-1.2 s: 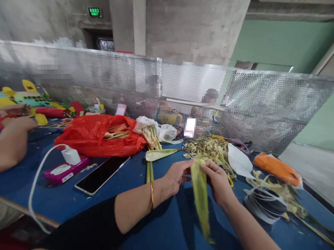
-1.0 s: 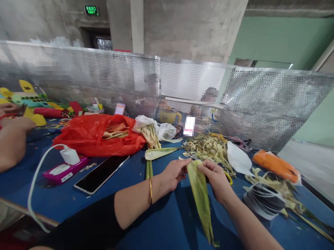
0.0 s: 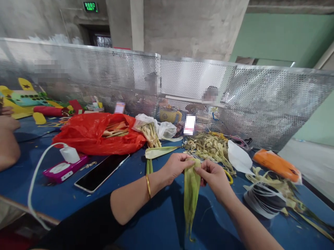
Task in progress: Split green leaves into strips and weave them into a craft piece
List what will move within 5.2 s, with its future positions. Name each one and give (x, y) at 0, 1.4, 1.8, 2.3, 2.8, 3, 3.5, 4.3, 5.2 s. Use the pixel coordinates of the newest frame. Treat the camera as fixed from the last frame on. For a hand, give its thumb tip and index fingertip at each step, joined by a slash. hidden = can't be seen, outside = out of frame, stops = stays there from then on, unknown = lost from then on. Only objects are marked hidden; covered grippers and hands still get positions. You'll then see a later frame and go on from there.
green corn husk leaf: (192, 193) (190, 201) (190, 202) (189, 200) (188, 197) (190, 191) (184, 190) (187, 184) (185, 176)
left hand: (198, 162)/(196, 165) (198, 167)/(197, 171) (198, 167)/(198, 171) (197, 164)/(197, 168) (196, 162)/(195, 166) (197, 161)/(196, 168) (195, 160)/(193, 168) (194, 161)/(193, 169) (190, 156)/(185, 166)
right hand: (193, 167)/(201, 173) (198, 165)/(201, 170) (199, 165)/(200, 171) (197, 164)/(200, 169) (195, 164)/(198, 169) (197, 163)/(200, 168) (195, 165)/(197, 169) (195, 164)/(197, 168) (204, 177)/(200, 178)

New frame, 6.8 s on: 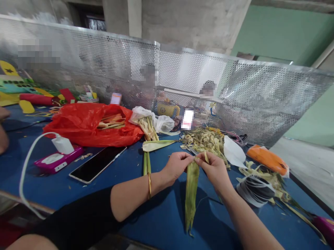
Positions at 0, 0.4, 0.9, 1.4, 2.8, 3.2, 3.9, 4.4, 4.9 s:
green corn husk leaf: (192, 192) (190, 193) (190, 190) (189, 191) (183, 172) (191, 181) (190, 183) (201, 190) (196, 187)
left hand: (196, 157)/(195, 162) (196, 159)/(195, 163) (195, 154)/(194, 159) (195, 157)/(192, 163) (187, 148)/(185, 153) (197, 159)/(195, 162) (202, 164)/(198, 163) (203, 162)/(197, 163) (199, 161)/(193, 161)

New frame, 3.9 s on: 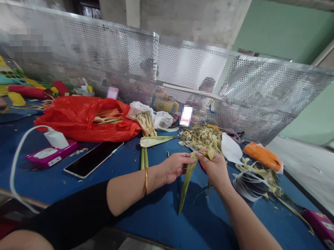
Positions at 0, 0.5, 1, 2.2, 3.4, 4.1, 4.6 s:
green corn husk leaf: (187, 179) (198, 185) (193, 183) (192, 184) (179, 154) (188, 169) (190, 149)
left hand: (200, 161)/(196, 159) (201, 158)/(195, 159) (197, 158)/(191, 157) (194, 152)/(193, 156) (181, 138)/(180, 139) (195, 147)/(192, 152) (195, 149)/(192, 156)
right hand: (196, 152)/(197, 155) (198, 153)/(197, 156) (195, 154)/(197, 157) (193, 155)/(195, 157) (210, 151)/(209, 150) (193, 148)/(196, 151) (197, 149)/(198, 145)

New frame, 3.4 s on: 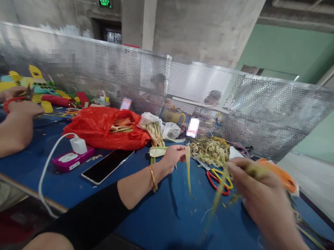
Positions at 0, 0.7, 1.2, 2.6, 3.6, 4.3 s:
green corn husk leaf: (188, 167) (197, 182) (200, 162) (202, 180) (197, 185) (202, 170)
left hand: (190, 151)/(189, 151) (204, 161)/(201, 165) (205, 163)/(201, 170) (209, 173)/(200, 179) (208, 164)/(206, 180) (211, 168)/(205, 180)
right hand: (220, 167)/(219, 164) (202, 162)/(205, 165) (206, 163)/(207, 159) (202, 166)/(202, 167) (206, 161)/(207, 163) (205, 163)/(204, 166)

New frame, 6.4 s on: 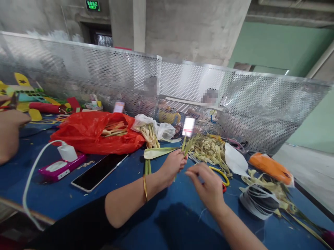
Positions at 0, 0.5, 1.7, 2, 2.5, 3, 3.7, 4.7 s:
green corn husk leaf: (184, 151) (200, 164) (195, 166) (193, 166) (175, 180) (174, 186) (175, 189) (173, 193)
black spool of white cord: (259, 201) (259, 201) (259, 201) (259, 201) (259, 201) (256, 204) (260, 200) (243, 204)
left hand: (186, 156)/(187, 159) (194, 169)/(197, 180) (195, 167)/(193, 173) (192, 166)/(190, 173) (190, 165)/(190, 170) (191, 169)/(191, 174) (194, 173)/(193, 176) (194, 178)/(190, 179)
right hand: (188, 171)/(187, 171) (195, 163)/(193, 161) (198, 162)/(199, 167) (200, 159)/(198, 166) (206, 174)/(206, 174) (247, 191)/(251, 189) (216, 184)/(214, 185) (238, 188)/(255, 191)

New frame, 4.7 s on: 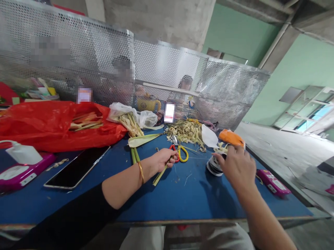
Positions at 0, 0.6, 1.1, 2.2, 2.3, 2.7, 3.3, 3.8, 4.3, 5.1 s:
green corn husk leaf: (163, 170) (159, 163) (159, 162) (159, 162) (159, 162) (158, 161) (149, 143) (148, 140) (156, 147) (166, 161)
scissors with red and yellow handles: (178, 151) (178, 151) (180, 158) (214, 188) (213, 185) (210, 178) (201, 184) stops
black spool of white cord: (216, 165) (223, 162) stops
left hand: (180, 155)/(176, 156) (172, 145)/(172, 146) (171, 144)/(171, 146) (171, 144)/(171, 146) (171, 144)/(171, 145) (173, 144)/(172, 147) (159, 126)/(159, 128) (158, 124)/(158, 126) (170, 133)/(168, 137) (181, 148)/(182, 153)
right hand: (212, 155)/(223, 155) (184, 161)/(184, 164) (186, 167)/(184, 158) (215, 173)/(204, 183) (215, 167)/(204, 180) (199, 169)/(202, 179) (186, 159)/(182, 160) (164, 145)/(161, 145) (175, 137)/(171, 136) (186, 148)/(190, 153)

